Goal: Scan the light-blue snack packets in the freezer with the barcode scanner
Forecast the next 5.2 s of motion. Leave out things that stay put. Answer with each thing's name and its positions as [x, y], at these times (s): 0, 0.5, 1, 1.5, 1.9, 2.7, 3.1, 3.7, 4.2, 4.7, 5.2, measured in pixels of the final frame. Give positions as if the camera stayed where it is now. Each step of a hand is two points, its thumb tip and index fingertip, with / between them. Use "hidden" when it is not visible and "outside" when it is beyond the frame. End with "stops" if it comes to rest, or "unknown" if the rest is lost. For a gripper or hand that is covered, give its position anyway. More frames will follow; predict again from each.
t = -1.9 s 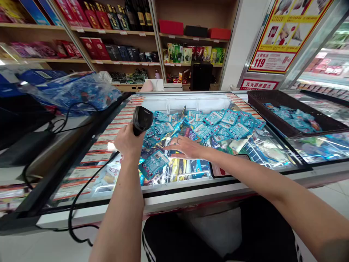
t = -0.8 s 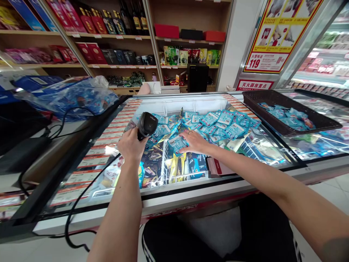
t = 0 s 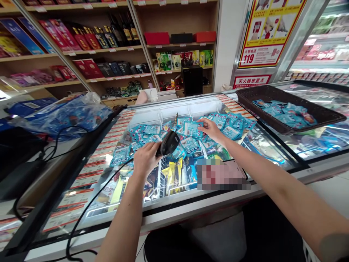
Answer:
black handheld barcode scanner: [168, 143] [177, 136] [178, 139] [178, 140] [164, 136] [130, 141] [133, 141] [140, 143] [146, 142] [150, 142] [147, 141]
light-blue snack packet: hidden hidden hidden hidden hidden [150, 131] [150, 131] [155, 133] [167, 126] [165, 129] [166, 126]
left hand: [161, 152]/[162, 144] [170, 145]/[170, 137] [171, 148]/[171, 141] [172, 149]/[171, 142] [159, 146]/[156, 139] [131, 151]/[124, 146] [132, 151]/[126, 146] [137, 153]/[133, 147] [142, 153]/[139, 146] [145, 153]/[142, 147] [144, 153]/[139, 146]
right hand: [198, 128]/[197, 123] [201, 126]/[199, 121] [200, 126]/[198, 121] [200, 127]/[198, 122] [198, 129]/[197, 124] [164, 131]/[166, 127] [152, 137]/[162, 132] [156, 137]/[160, 129] [166, 132]/[171, 125] [165, 135]/[169, 128] [165, 133]/[169, 123]

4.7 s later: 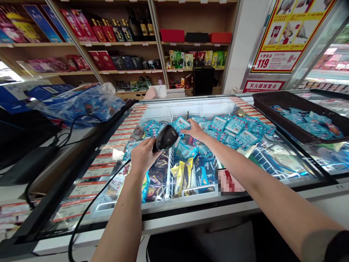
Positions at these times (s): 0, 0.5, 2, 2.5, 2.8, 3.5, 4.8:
black handheld barcode scanner: [166, 138] [163, 136] [156, 135] [169, 139] [173, 140] [176, 141] [168, 138]
light-blue snack packet: [182, 125] [183, 123] [206, 128] hidden hidden hidden hidden
light-blue snack packet: hidden hidden [175, 139] [186, 133] [187, 133] [188, 133] [198, 130]
left hand: [161, 148]/[157, 142] [159, 148]/[154, 140] [155, 146]/[149, 140] [164, 149]/[161, 142] [168, 151]/[166, 143] [169, 151]/[168, 143] [164, 148]/[160, 142]
right hand: [180, 131]/[185, 125] [181, 130]/[185, 120] [177, 147]/[181, 132] [190, 140]/[191, 126] [191, 140]/[190, 127] [191, 140]/[189, 127] [205, 137]/[202, 124]

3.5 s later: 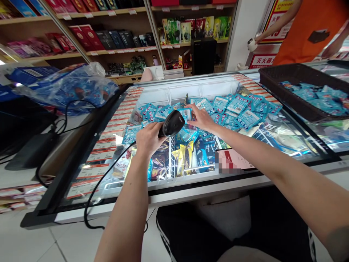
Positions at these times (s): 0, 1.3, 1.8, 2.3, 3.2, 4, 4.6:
black handheld barcode scanner: [172, 124] [164, 120] [152, 116] [148, 116] [158, 119] [169, 123] [164, 120]
light-blue snack packet: [185, 115] [196, 112] [196, 117] hidden hidden hidden hidden
light-blue snack packet: [164, 112] [164, 112] [164, 112] [164, 112] [178, 108] [187, 105] [188, 105]
left hand: [166, 134]/[165, 126] [161, 131]/[156, 125] [154, 127]/[145, 122] [151, 126]/[141, 123] [158, 130]/[150, 124] [163, 134]/[161, 126] [161, 131]/[155, 125]
right hand: [189, 122]/[186, 109] [203, 118]/[200, 105] [202, 120]/[194, 115] [181, 115]/[175, 113] [184, 104]/[185, 103] [194, 103]/[193, 101] [194, 103]/[193, 99]

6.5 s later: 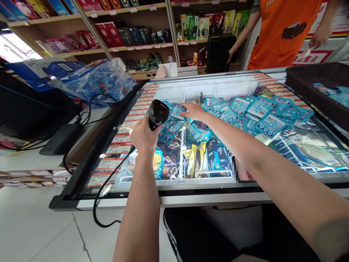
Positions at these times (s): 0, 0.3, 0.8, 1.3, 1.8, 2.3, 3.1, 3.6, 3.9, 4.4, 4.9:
black handheld barcode scanner: [158, 114] [164, 114] [181, 121] [182, 121] [184, 123] [185, 123] [165, 114] [153, 112] [151, 112] [160, 113] [180, 120]
light-blue snack packet: [177, 112] [185, 111] [201, 108] [202, 110] [202, 109] [202, 109] [210, 109] hidden hidden hidden hidden
light-blue snack packet: hidden hidden hidden hidden hidden hidden hidden [174, 113] [174, 113] [184, 113] [199, 111]
left hand: [161, 124]/[151, 122] [166, 125]/[156, 121] [177, 132]/[172, 125] [177, 132]/[174, 124] [180, 133]/[176, 125] [179, 134]/[176, 126] [167, 125]/[157, 122] [157, 123]/[147, 121] [157, 122]/[146, 122] [163, 124]/[153, 121] [176, 131]/[171, 123]
right hand: [180, 114]/[181, 103] [188, 111]/[191, 106] [207, 104]/[207, 104] [207, 105]/[208, 107] [207, 105]/[207, 107] [207, 105]/[207, 107] [219, 106]/[214, 99] [197, 113]/[194, 110] [180, 115]/[178, 108] [188, 121]/[187, 104] [203, 117]/[202, 102]

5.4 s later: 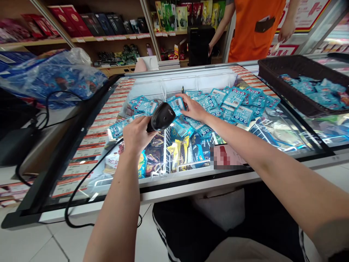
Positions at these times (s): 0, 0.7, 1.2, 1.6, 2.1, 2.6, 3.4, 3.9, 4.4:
black handheld barcode scanner: [162, 116] [163, 118] [146, 112] [133, 110] [130, 109] [130, 109] [138, 111] [154, 115] [161, 115]
light-blue snack packet: [177, 105] [176, 105] [173, 108] [180, 105] [183, 109] hidden hidden hidden hidden
light-blue snack packet: hidden hidden hidden hidden [151, 125] [151, 125] [168, 110] [175, 106] [177, 104]
left hand: [157, 129]/[153, 122] [159, 129]/[154, 122] [146, 125]/[137, 120] [137, 121]/[126, 118] [136, 121]/[124, 120] [136, 121]/[124, 119] [141, 123]/[130, 119] [153, 127]/[146, 119] [158, 128]/[153, 122]
right hand: [183, 112]/[176, 97] [183, 112]/[176, 97] [183, 113]/[174, 97] [189, 110]/[182, 95] [184, 106]/[182, 102] [162, 125]/[162, 124] [171, 120]/[172, 102] [177, 114]/[179, 103] [177, 115]/[179, 103]

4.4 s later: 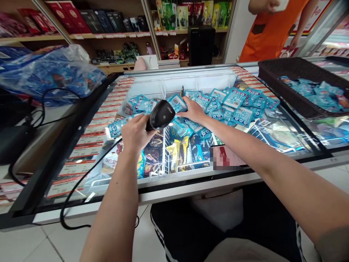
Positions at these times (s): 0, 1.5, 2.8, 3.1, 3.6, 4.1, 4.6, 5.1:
black handheld barcode scanner: [161, 115] [151, 113] [127, 114] [135, 116] [144, 119] [157, 121] [162, 120] [165, 120]
light-blue snack packet: [177, 104] [188, 104] hidden hidden hidden hidden hidden hidden
light-blue snack packet: hidden hidden [150, 122] [154, 121] [173, 111] [178, 106] stops
left hand: [157, 127]/[152, 122] [150, 126]/[142, 119] [131, 128]/[119, 125] [135, 129]/[127, 124] [140, 131]/[134, 126] [152, 132]/[149, 124] [156, 132]/[153, 124] [159, 131]/[155, 125]
right hand: [177, 115]/[179, 103] [190, 109]/[192, 96] [159, 126]/[158, 125] [158, 123]/[155, 114] [171, 119]/[170, 101] [177, 112]/[180, 100] [174, 115]/[179, 106] [175, 114]/[178, 105]

